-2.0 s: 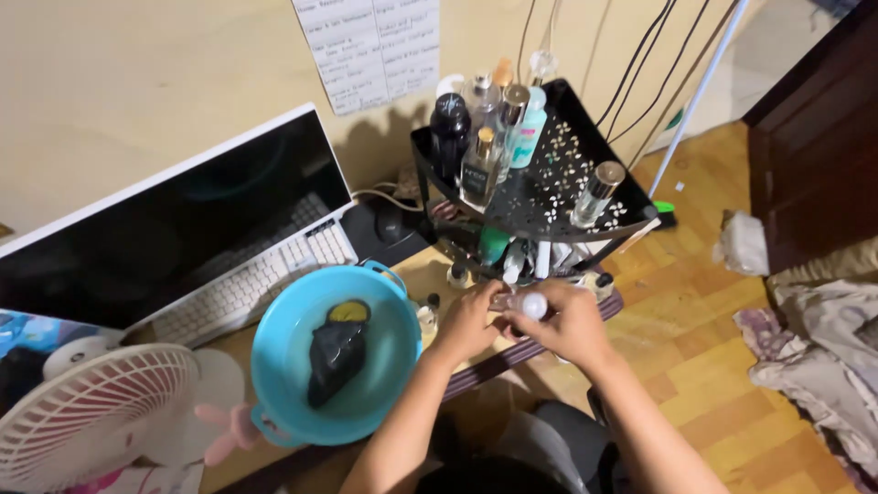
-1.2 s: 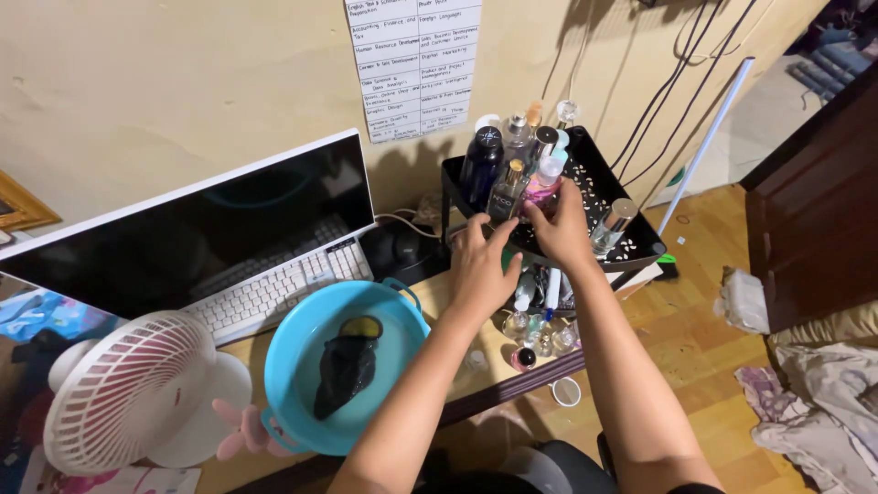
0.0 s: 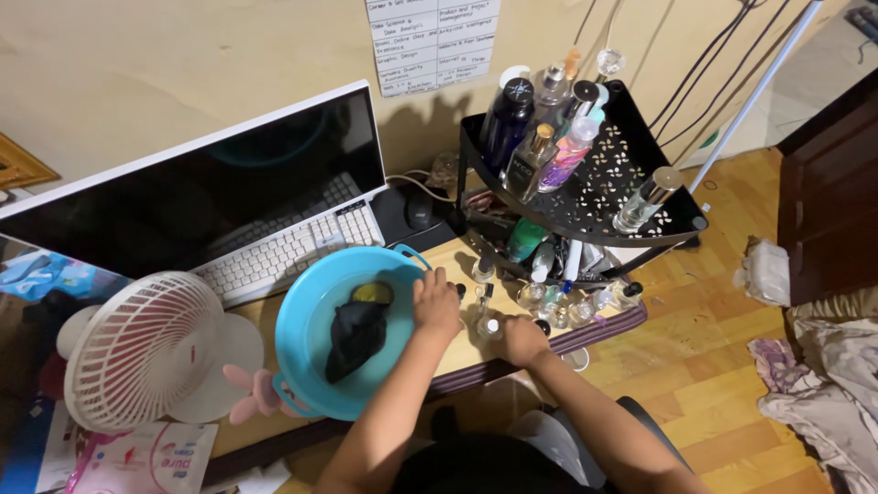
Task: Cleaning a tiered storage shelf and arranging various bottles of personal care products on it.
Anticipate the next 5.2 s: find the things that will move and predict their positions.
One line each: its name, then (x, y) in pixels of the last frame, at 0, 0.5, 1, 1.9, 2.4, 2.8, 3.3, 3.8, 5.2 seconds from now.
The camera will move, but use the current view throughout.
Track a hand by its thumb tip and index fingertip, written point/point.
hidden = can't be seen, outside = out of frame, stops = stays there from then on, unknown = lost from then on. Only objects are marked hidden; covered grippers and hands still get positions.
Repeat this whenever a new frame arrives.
clear bottle with white cap: (486, 325) (565, 254) (570, 185) (561, 184) stops
tall clear perfume bottle with silver cap: hidden (461, 303) (504, 227) (605, 174) (602, 150) (596, 157) stops
round glass perfume bottle with purple bow: (580, 310) (580, 310) (580, 310) (580, 310) (580, 310) (580, 310) (580, 310) (580, 310) (647, 274)
left hand: (454, 311)/(449, 292) (458, 309)/(456, 295) (518, 235)/(500, 213) (619, 191)/(596, 150) (562, 224)/(560, 197) (536, 217)/(535, 205) (485, 302)/(487, 279) (539, 317)/(548, 293) (555, 260)/(567, 248)
right hand: (490, 342)/(492, 317) (570, 268)/(580, 247) (572, 199)/(586, 181) (578, 206)/(601, 164) (591, 172)/(608, 147) (590, 198)/(637, 147) (553, 311)/(556, 287) (632, 326)/(639, 302) (619, 285)/(670, 260)

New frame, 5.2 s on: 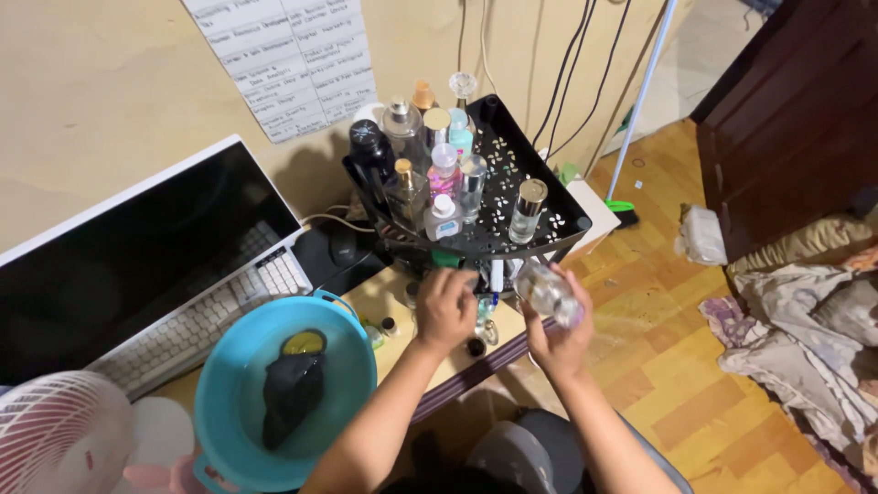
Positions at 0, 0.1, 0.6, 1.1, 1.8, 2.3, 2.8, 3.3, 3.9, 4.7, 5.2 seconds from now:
round glass perfume bottle with purple bow: (547, 292) (522, 268) (477, 250) (463, 226) stops
round glass perfume bottle with purple bow: (459, 325) (459, 325) (459, 325) (459, 325) (463, 308) (469, 277) (596, 191) (518, 194) (503, 195) (481, 195) (481, 195)
small clear bottle with black cap: (390, 328) (390, 328) (390, 328) (390, 328) (390, 328) (390, 328) hidden hidden hidden hidden (374, 295)
left hand: (468, 290)/(476, 278) (450, 274)/(451, 259) (438, 270)/(439, 253) (443, 300)/(443, 292) (473, 319)/(457, 302) (482, 292)/(460, 259) (534, 192)/(541, 183) (497, 154)/(499, 152) (490, 171)/(486, 153) (388, 324)/(391, 323) (380, 297)/(371, 286)
right hand: (527, 306)/(566, 276) (501, 278)/(540, 239) (473, 269)/(494, 232) (517, 321)/(520, 310) (519, 334)/(518, 311) (480, 312)/(490, 267) (574, 204)/(610, 179) (509, 216)/(534, 184) (524, 213)/(528, 185) (414, 311)/(402, 293) (426, 315)/(435, 290)

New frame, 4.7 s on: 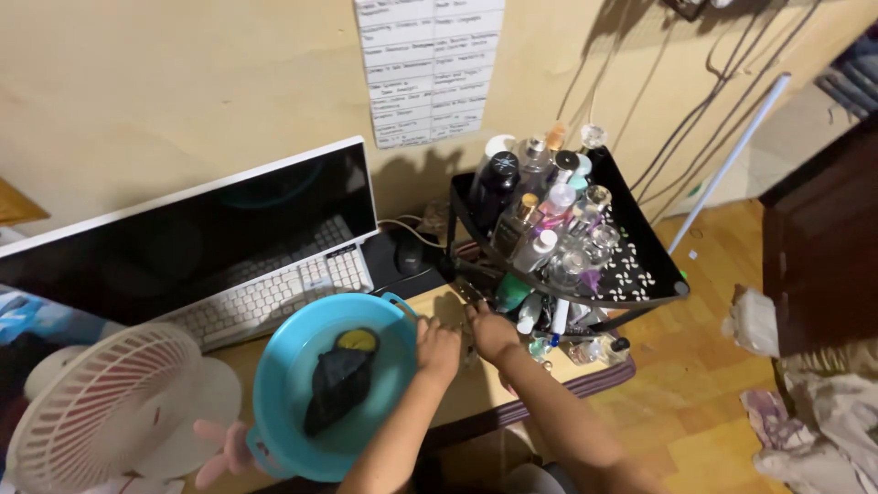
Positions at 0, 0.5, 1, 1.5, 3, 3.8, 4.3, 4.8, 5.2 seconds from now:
small clear bottle with black cap: hidden (458, 308) (615, 222) (651, 234) (621, 255) (635, 192) (615, 202) (607, 200) (607, 200)
clear perfume bottle with black cap: (471, 302) (509, 324) (662, 226) hidden (636, 229) stops
clear glass bottle with black cap: (612, 349) (612, 349) (612, 349) (612, 349) (612, 349) (612, 349) (612, 349) (612, 349) (638, 331)
left hand: (451, 335)/(453, 334) (462, 311)/(455, 297) (609, 232)/(605, 203) (620, 259)/(627, 233) (552, 274)/(542, 250) (566, 290)/(560, 274) (575, 289)/(570, 276) (588, 294)/(587, 280) (608, 295)/(607, 278)
right hand: (479, 328)/(470, 306) (503, 338)/(518, 315) (647, 234)/(682, 212) (646, 248)/(666, 190) (605, 276)/(628, 245) (621, 187)/(638, 167) (612, 204)/(620, 187) (611, 338)/(618, 316) (624, 333)/(647, 322)

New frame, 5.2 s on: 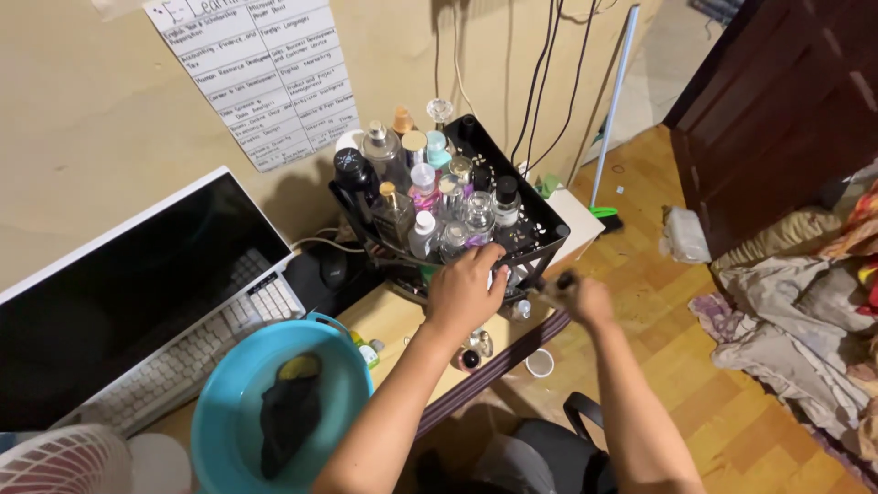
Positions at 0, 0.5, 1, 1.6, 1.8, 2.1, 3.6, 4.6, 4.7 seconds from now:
clear glass bottle with black cap: (556, 288) (502, 143) (478, 178) (489, 169) (489, 169) (489, 169) (489, 169) hidden hidden
small clear spray bottle with translucent cap: (520, 310) (520, 310) (520, 310) (520, 310) (528, 308) (570, 288) (494, 173) stops
small pink perfume bottle with round black cap: (469, 360) (469, 360) (469, 360) (469, 360) (469, 360) (469, 360) (469, 360) (455, 358) (446, 354)
small glass perfume bottle with gold cap: (483, 343) (483, 343) (483, 343) (483, 343) (483, 343) (483, 343) (483, 343) (463, 337) (472, 334)
left hand: (504, 268)/(500, 253) (506, 279)/(503, 250) (511, 289)/(511, 251) (470, 306)/(471, 298) (467, 326)/(474, 319) (473, 300)/(475, 290) (511, 267)/(515, 258) (458, 368)/(452, 345) (456, 360)/(450, 337)
right hand: (549, 293)/(566, 276) (506, 143)/(521, 109) (507, 186)/(479, 162) (547, 294)/(547, 279) (516, 314)/(526, 303) (559, 290)/(560, 287) (539, 182)/(535, 158) (461, 345)/(468, 326) (469, 343)/(475, 329)

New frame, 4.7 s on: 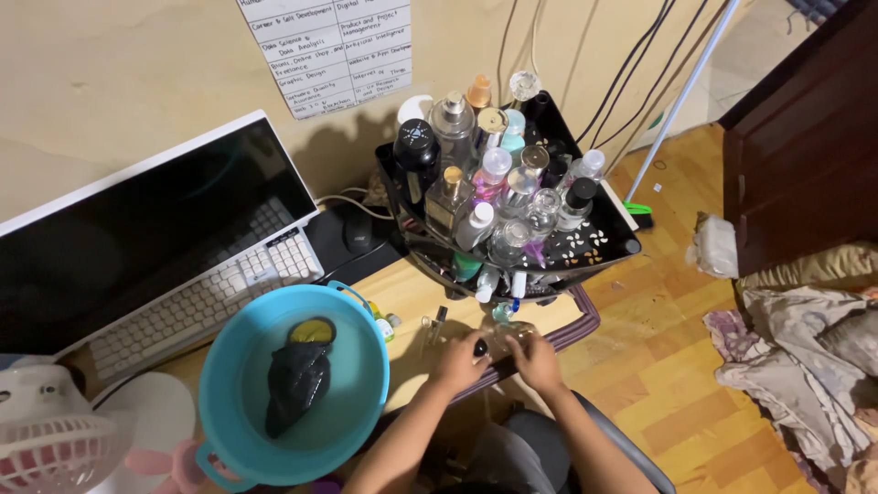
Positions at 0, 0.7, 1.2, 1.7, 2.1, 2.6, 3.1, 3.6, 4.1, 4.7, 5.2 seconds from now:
small pink perfume bottle with round black cap: (479, 350) (579, 272) (591, 244) (591, 246) (592, 247) (592, 247) (576, 247) (564, 261) stops
small glass perfume bottle with gold cap: (513, 335) (634, 213) (620, 207) (620, 202) (595, 205) stops
small teal glass perfume bottle: (501, 314) (501, 314) (501, 314) (501, 314) (501, 314) (501, 314) (501, 314) (501, 314) (501, 322) (640, 250) (596, 252)
left hand: (490, 360)/(487, 332) (597, 286)/(584, 251) (610, 262)/(594, 223) (603, 259)/(606, 226) (567, 265)/(563, 241) (553, 273)/(550, 264) (542, 272)/(537, 272) (464, 317)/(456, 317) (465, 343)/(464, 337) (535, 298)/(545, 269) (457, 291)/(440, 294)
right hand: (506, 342)/(514, 328) (620, 209)/(647, 203) (604, 225)/(632, 196) (612, 218)/(630, 202) (611, 210)/(631, 215) (616, 227)/(629, 206) (575, 265)/(594, 245) (541, 343)/(543, 340) (497, 333)/(515, 321) (647, 265)/(690, 243) (583, 277)/(619, 259)

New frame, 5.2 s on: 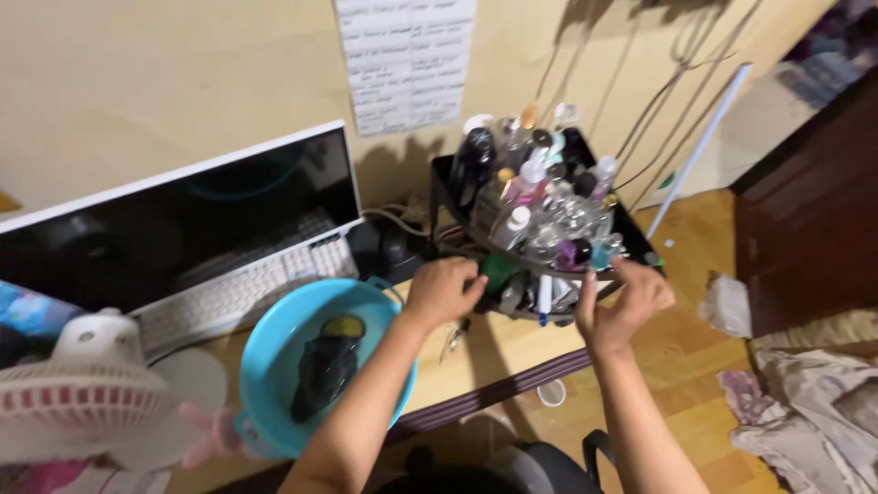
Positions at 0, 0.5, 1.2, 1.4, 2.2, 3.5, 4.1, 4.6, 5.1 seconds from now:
slim glass vial with black cap: hidden hidden (468, 332) (488, 325) hidden hidden hidden hidden hidden
small green-labelled bottle with yellow cap: hidden hidden hidden (465, 309) (468, 282) (525, 266) (705, 240) (665, 241) hidden
left hand: (484, 280)/(470, 283) (412, 327)/(407, 311) (444, 340)/(440, 332) (470, 321)/(464, 315) (481, 269)/(479, 269) (501, 234)/(531, 247) (607, 122)/(605, 122) (625, 216)/(626, 202) (597, 249)/(614, 238)
right hand: (591, 269)/(620, 254) (454, 355)/(448, 322) (478, 345)/(478, 331) (488, 342)/(490, 328) (635, 185)/(641, 188) (546, 273)/(532, 240) (703, 238)/(708, 224) (650, 244)/(664, 237) (633, 232)/(643, 241)

